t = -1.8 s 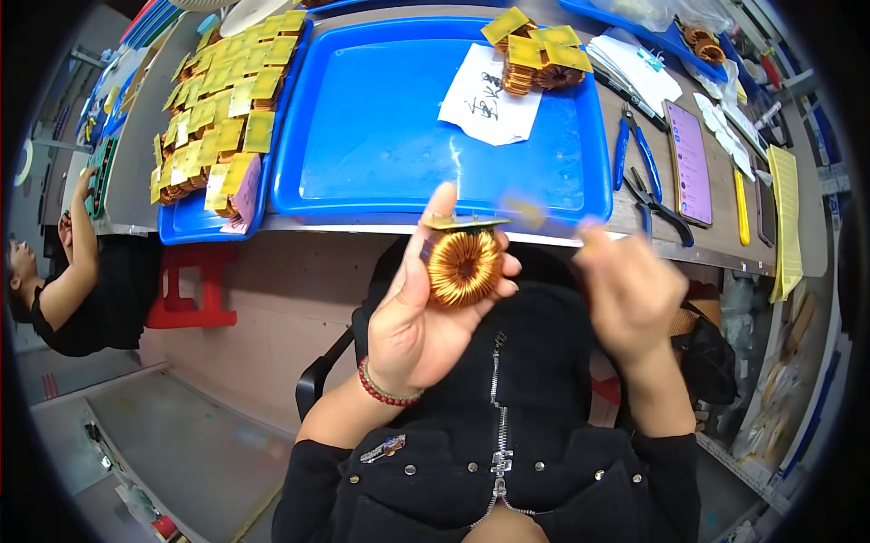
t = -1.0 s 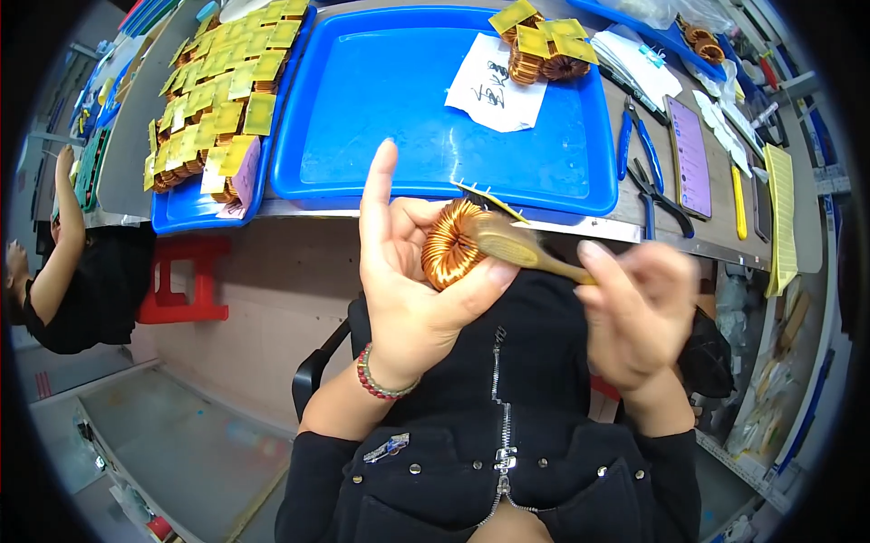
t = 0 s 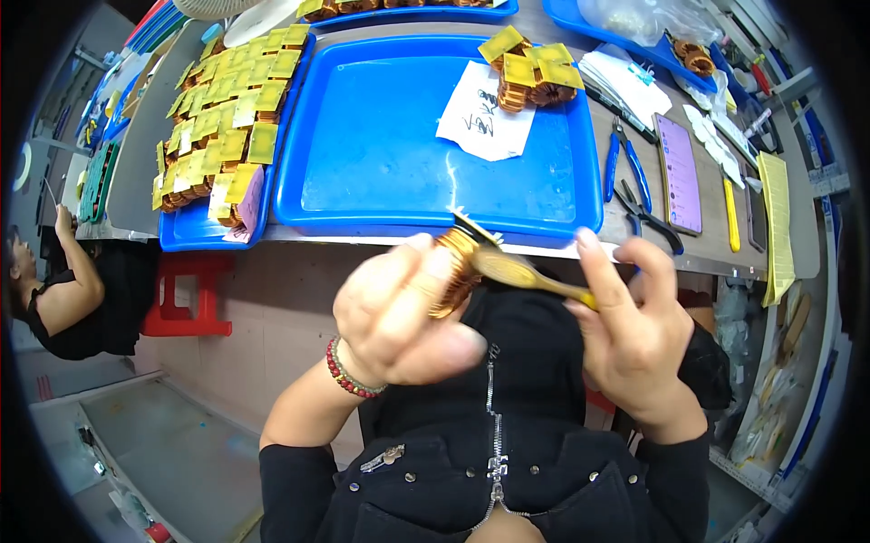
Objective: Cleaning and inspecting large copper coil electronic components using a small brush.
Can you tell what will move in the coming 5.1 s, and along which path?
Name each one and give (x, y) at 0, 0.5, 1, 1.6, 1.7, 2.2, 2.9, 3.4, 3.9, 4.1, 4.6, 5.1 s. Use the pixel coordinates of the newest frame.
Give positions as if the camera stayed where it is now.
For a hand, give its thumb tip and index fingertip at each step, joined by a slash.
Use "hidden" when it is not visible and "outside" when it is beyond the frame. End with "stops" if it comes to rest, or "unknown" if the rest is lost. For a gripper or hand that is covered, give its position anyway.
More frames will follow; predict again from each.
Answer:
small wooden brush with yellow grip: (541, 281) (510, 322) (506, 299) (484, 290) (504, 278) (551, 249) (607, 182) (543, 80) (562, 82) (579, 176) (598, 224) (577, 333)
copper toroid coil with yellow base: (451, 266) (454, 254) (442, 236) (405, 230) (383, 229) (176, 254) (207, 209) stops
copper toroid coil with yellow base: (559, 84) (559, 84) (559, 84) (559, 84) (559, 84) (559, 84) (559, 84) (551, 91) (561, 100) (552, 203) (487, 263) (502, 288)
left hand: (471, 282)/(471, 259) (377, 244)/(432, 191) (366, 228)/(432, 180) (337, 228)/(389, 175) (313, 231)/(364, 173) (169, 278)/(164, 223) (226, 244)/(195, 182) (205, 243)/(142, 209) (449, 230)/(414, 157) (524, 246)/(504, 171) (505, 283)/(447, 199) (513, 297)/(470, 227)
right hand: (579, 303)/(586, 238) (542, 306)/(549, 265) (539, 284)/(548, 253) (526, 291)/(516, 266) (543, 284)/(534, 260) (577, 262)/(573, 237) (592, 195)/(605, 138) (549, 111)/(575, 84) (565, 119)/(582, 92) (564, 230)/(574, 171) (619, 258)/(618, 234) (498, 332)/(527, 242)

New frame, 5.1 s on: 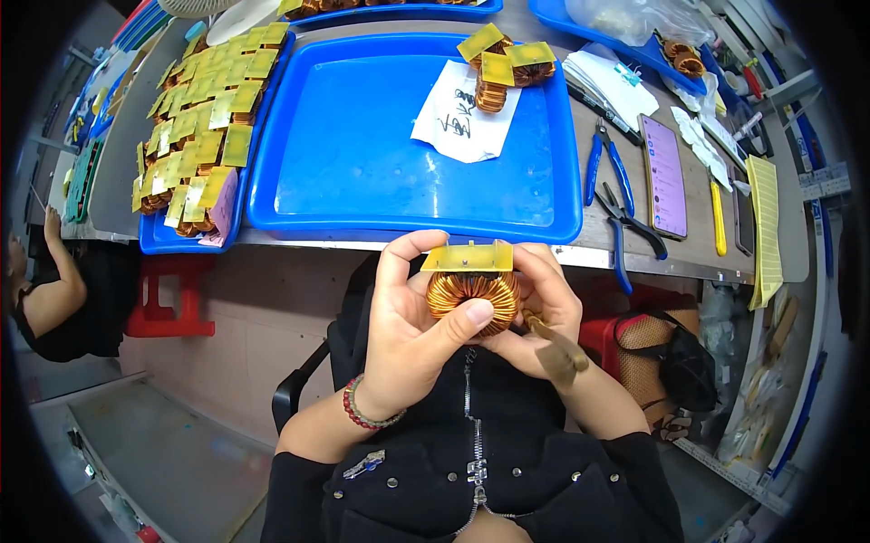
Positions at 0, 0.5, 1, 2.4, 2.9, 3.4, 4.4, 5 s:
small wooden brush with yellow grip: (551, 339) (503, 333) (509, 317) (507, 340) (516, 273) (589, 184) (578, 222) (544, 218)
copper toroid coil with yellow base: (472, 293) (446, 271) (447, 263) (421, 249) (423, 245) (402, 225) (407, 240) (418, 214)
left hand: (481, 304)/(438, 231) (399, 265)/(444, 210) (378, 241)/(451, 200) (355, 245)/(414, 178) (350, 224)/(423, 176) (417, 263)/(361, 158) (456, 255)/(307, 213) (444, 254)/(360, 157)
right hand: (470, 337)/(498, 246) (492, 323)/(548, 237) (544, 308)/(542, 286) (539, 355)/(527, 339) (538, 275)/(537, 250) (611, 222)/(614, 189) (611, 247)/(624, 214) (588, 246)/(584, 220)

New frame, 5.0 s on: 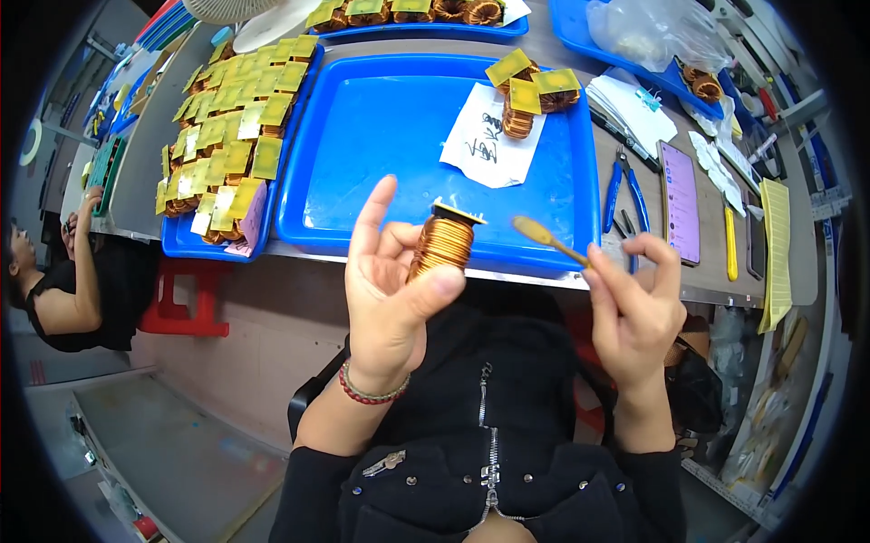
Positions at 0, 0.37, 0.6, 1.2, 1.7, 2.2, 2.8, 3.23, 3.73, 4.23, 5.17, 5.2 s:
small wooden brush with yellow grip: (561, 247) (568, 238) (612, 212) (582, 222) (514, 293) (551, 202) (627, 167) (555, 91) (572, 181) (504, 190) (625, 281) (637, 285)
copper toroid coil with yellow base: (444, 244) (429, 253) (449, 251) (432, 250) (460, 244) (343, 279) (184, 226) stops
copper toroid coil with yellow base: (556, 91) (556, 91) (556, 91) (556, 91) (556, 91) (556, 91) (556, 91) (555, 96) (533, 228) (412, 326) (437, 342) (441, 343)
left hand: (468, 284)/(388, 183) (475, 282)/(339, 188) (445, 263)/(440, 283) (456, 294)/(361, 165) (380, 236)/(467, 191) (266, 289)/(362, 187) (203, 249)/(179, 206) (205, 268)/(180, 204) (397, 339)/(377, 202) (427, 379)/(377, 228) (374, 341)/(462, 253) (379, 344)/(463, 252)
right hand: (602, 274)/(600, 250) (604, 267)/(603, 242) (641, 250)/(641, 219) (620, 264)/(620, 225) (578, 275)/(581, 250) (595, 236)/(588, 214) (654, 204)/(649, 176) (556, 110)/(567, 60) (549, 242)/(551, 200) (517, 263)/(523, 191) (582, 320)/(590, 260) (572, 334)/(586, 262)

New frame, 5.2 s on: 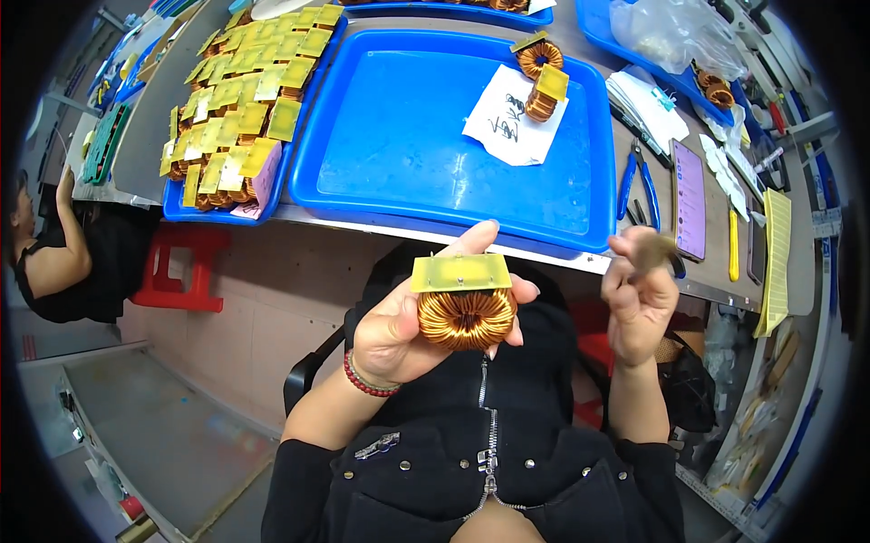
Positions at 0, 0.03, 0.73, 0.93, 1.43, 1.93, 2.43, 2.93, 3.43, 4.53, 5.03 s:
small wooden brush with yellow grip: (644, 262) (655, 267) (528, 380) (570, 352) (606, 336) (549, 267) (543, 289) (533, 276) (507, 295) (534, 271) (554, 244)
copper toroid coil with yellow base: (465, 307) (469, 308) (499, 284) (493, 287) (509, 291) (482, 273) (466, 264) (464, 257) (467, 250) (477, 240) (479, 238)
left hand: (404, 300)/(488, 223) (409, 303)/(489, 222) (499, 332)/(472, 212) (467, 312)/(480, 215) (460, 294)/(467, 212) (451, 277)/(472, 211) (419, 271)/(455, 196) (395, 247)/(454, 181) (388, 234)/(462, 185) (506, 261)/(398, 162) (508, 265)/(402, 167)
right hand: (602, 297)/(611, 241) (592, 311)/(607, 242) (496, 322)/(525, 267) (497, 332)/(556, 226) (505, 341)/(544, 244) (534, 305)/(577, 218) (585, 293)/(591, 279) (574, 284)/(579, 261) (552, 296)/(555, 275) (592, 261)/(594, 246) (616, 260)/(609, 237)

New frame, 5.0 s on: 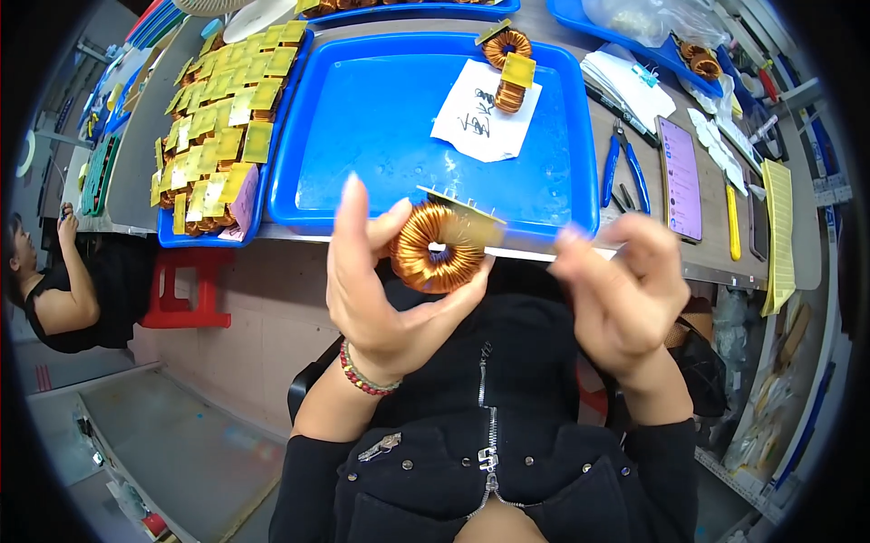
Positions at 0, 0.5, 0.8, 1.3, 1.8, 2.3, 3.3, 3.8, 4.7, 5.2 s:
small wooden brush with yellow grip: (523, 242) (511, 278) (522, 279) (528, 336) (568, 242) (573, 231) (641, 181) (565, 214) (617, 189) (642, 222)
copper toroid coil with yellow base: (439, 244) (452, 256) (450, 258) (433, 255) (426, 238) (437, 241) (421, 230) (439, 241) (501, 213) (502, 217)
left hand: (478, 267)/(350, 185) (486, 275)/(357, 185) (488, 279)/(375, 208) (481, 278)/(340, 184) (414, 251)/(388, 170) (376, 220)/(434, 171) (356, 234)/(384, 165) (368, 230)/(401, 171) (490, 252)/(415, 156) (463, 235)/(415, 140)
right hand: (594, 253)/(580, 230) (579, 266)/(572, 259) (584, 280)/(581, 264) (576, 329)/(579, 302) (596, 267)/(594, 248) (596, 261)/(597, 233) (599, 222)/(592, 191) (499, 247)/(498, 226) (510, 257)/(511, 158) (509, 279)/(555, 134)

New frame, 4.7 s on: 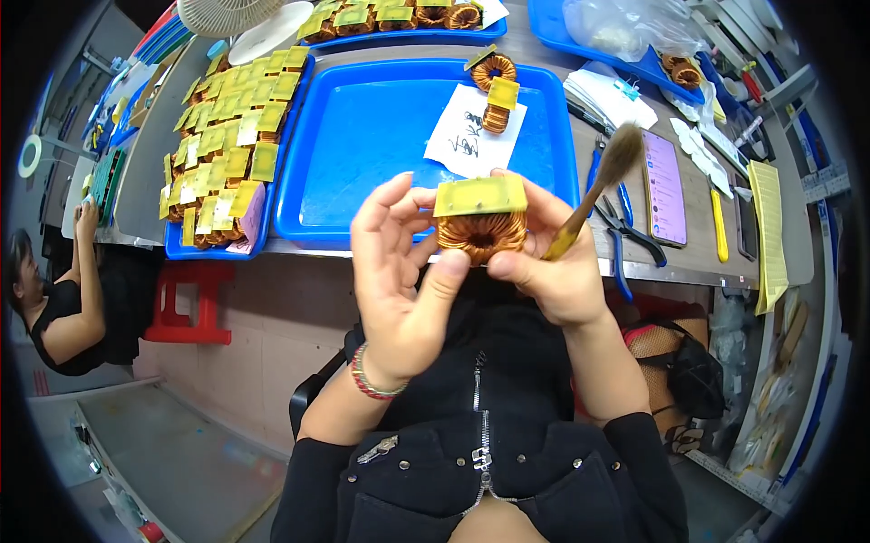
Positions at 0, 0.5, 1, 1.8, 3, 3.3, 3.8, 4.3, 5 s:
small wooden brush with yellow grip: (590, 197) (615, 226) (632, 228) (595, 137) (457, 176) (431, 198) (530, 238) (582, 310) (480, 317)
copper toroid coil with yellow base: (481, 224) (482, 226) (507, 235) (154, 259) (184, 234) stops
copper toroid coil with yellow base: (500, 105) (500, 105) (500, 105) (500, 105) (400, 238) (417, 261) (426, 288) (467, 295) (448, 265)
left hand: (473, 260)/(404, 176) (446, 244)/(404, 161) (466, 267)/(450, 168) (171, 270)/(146, 239) (417, 304)/(351, 201) (436, 311)/(379, 206) (382, 309)/(416, 219) (413, 304)/(424, 210) (378, 264)/(442, 207)
right hand: (492, 265)/(492, 174) (493, 285)/(531, 150) (501, 289)/(537, 169) (531, 160)/(555, 102) (431, 294)/(394, 196) (463, 281)/(452, 145) (565, 247)/(559, 217) (463, 344)/(490, 229) (536, 301)/(530, 287)

